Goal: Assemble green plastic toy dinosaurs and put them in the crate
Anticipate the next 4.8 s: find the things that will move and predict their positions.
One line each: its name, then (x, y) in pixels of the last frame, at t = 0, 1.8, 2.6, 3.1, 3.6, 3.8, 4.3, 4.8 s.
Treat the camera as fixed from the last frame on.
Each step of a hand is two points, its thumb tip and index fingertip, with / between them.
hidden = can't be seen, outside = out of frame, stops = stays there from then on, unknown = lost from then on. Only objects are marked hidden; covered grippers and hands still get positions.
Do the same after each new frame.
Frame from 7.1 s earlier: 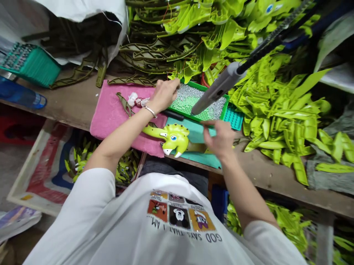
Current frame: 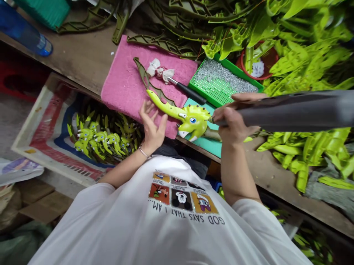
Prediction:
green dinosaur toy bow: (194, 121) (194, 118) (198, 119) (200, 118) (197, 117) stops
gray electric screwdriver: (285, 113) (279, 132) (270, 63) (267, 61) (323, 62) (315, 132) (284, 139) (255, 138)
left hand: (169, 118)/(153, 102) (187, 132)/(185, 122) (194, 139)/(185, 118) (203, 138)/(201, 103) (199, 135)/(205, 105) (201, 135)/(206, 105) stops
right hand: (225, 109)/(229, 102) (208, 127)/(215, 111) (235, 64)/(232, 70) (230, 63)/(231, 68) (258, 64)/(251, 68) (242, 125)/(249, 116) (224, 132)/(232, 125) (209, 136)/(213, 129)

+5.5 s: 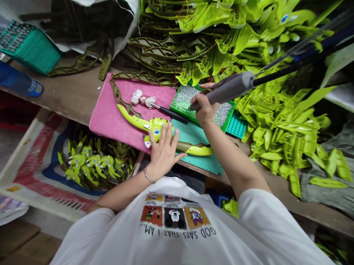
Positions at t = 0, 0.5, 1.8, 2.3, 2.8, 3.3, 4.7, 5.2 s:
green dinosaur toy bow: (158, 132) (159, 133) (159, 133) (159, 131) (158, 131) (158, 131) (159, 131) (145, 123)
gray electric screwdriver: (226, 91) (220, 89) (254, 144) (271, 155) (266, 155) (264, 158) hidden (241, 94)
left hand: (185, 153)/(177, 129) (187, 154)/(185, 136) (191, 154)/(187, 136) (189, 148)/(189, 149) (189, 148)/(189, 149) (189, 148)/(189, 150) (183, 150)/(187, 145) (175, 144)/(175, 128)
right hand: (198, 94)/(199, 95) (193, 93)/(195, 93) (210, 142)/(215, 135) (219, 149)/(224, 141) (213, 149)/(218, 142) (209, 152)/(215, 142) unknown

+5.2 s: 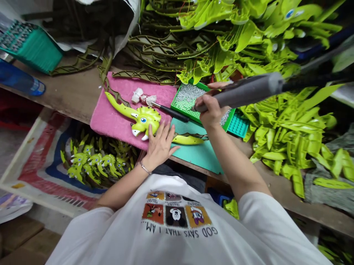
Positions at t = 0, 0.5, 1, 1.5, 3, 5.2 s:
green dinosaur toy bow: (145, 121) (146, 122) (147, 122) (147, 122) (147, 122) (110, 158)
gray electric screwdriver: (243, 92) (218, 86) (230, 117) (199, 138) (258, 137) (201, 78)
left hand: (176, 143)/(176, 127) (179, 143)/(174, 130) (180, 143)/(176, 129) (175, 141)/(176, 130) (191, 145)/(195, 135) (100, 163)/(91, 147)
right hand: (207, 96)/(208, 92) (192, 92)/(196, 92) (197, 119)/(202, 110) (175, 141)/(180, 137) (219, 133)/(224, 125) (202, 122)/(207, 103)

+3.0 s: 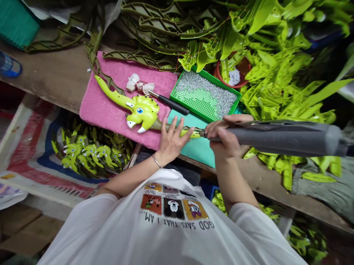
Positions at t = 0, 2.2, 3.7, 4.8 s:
green dinosaur toy bow: (143, 113) (103, 151) (122, 147) (111, 158)
gray electric screwdriver: (279, 138) (210, 61) stops
hammer with cloth-wrapped head: (160, 98) (160, 98) (140, 137) (160, 109)
left hand: (189, 139)/(193, 128) (92, 157)/(80, 140) (116, 161)/(110, 143) (114, 167)/(101, 149)
right hand: (222, 128)/(228, 120) (204, 116)/(210, 94) (144, 140)/(132, 129) (157, 110)/(154, 93)

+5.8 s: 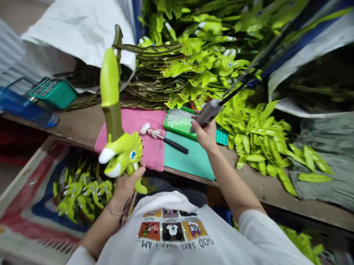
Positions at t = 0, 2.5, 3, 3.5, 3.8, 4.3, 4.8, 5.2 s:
green dinosaur toy bow: (124, 153) hidden hidden (154, 160) (65, 209) (85, 201) (69, 195) hidden
gray electric screwdriver: (207, 113) (200, 109) stops
right hand: (191, 121)/(198, 106) (162, 166)/(167, 164) (164, 166)/(172, 164) (163, 175)/(171, 166) (169, 164)/(174, 161) (163, 169)/(167, 166) (161, 165)/(162, 165) (182, 160)/(180, 160)

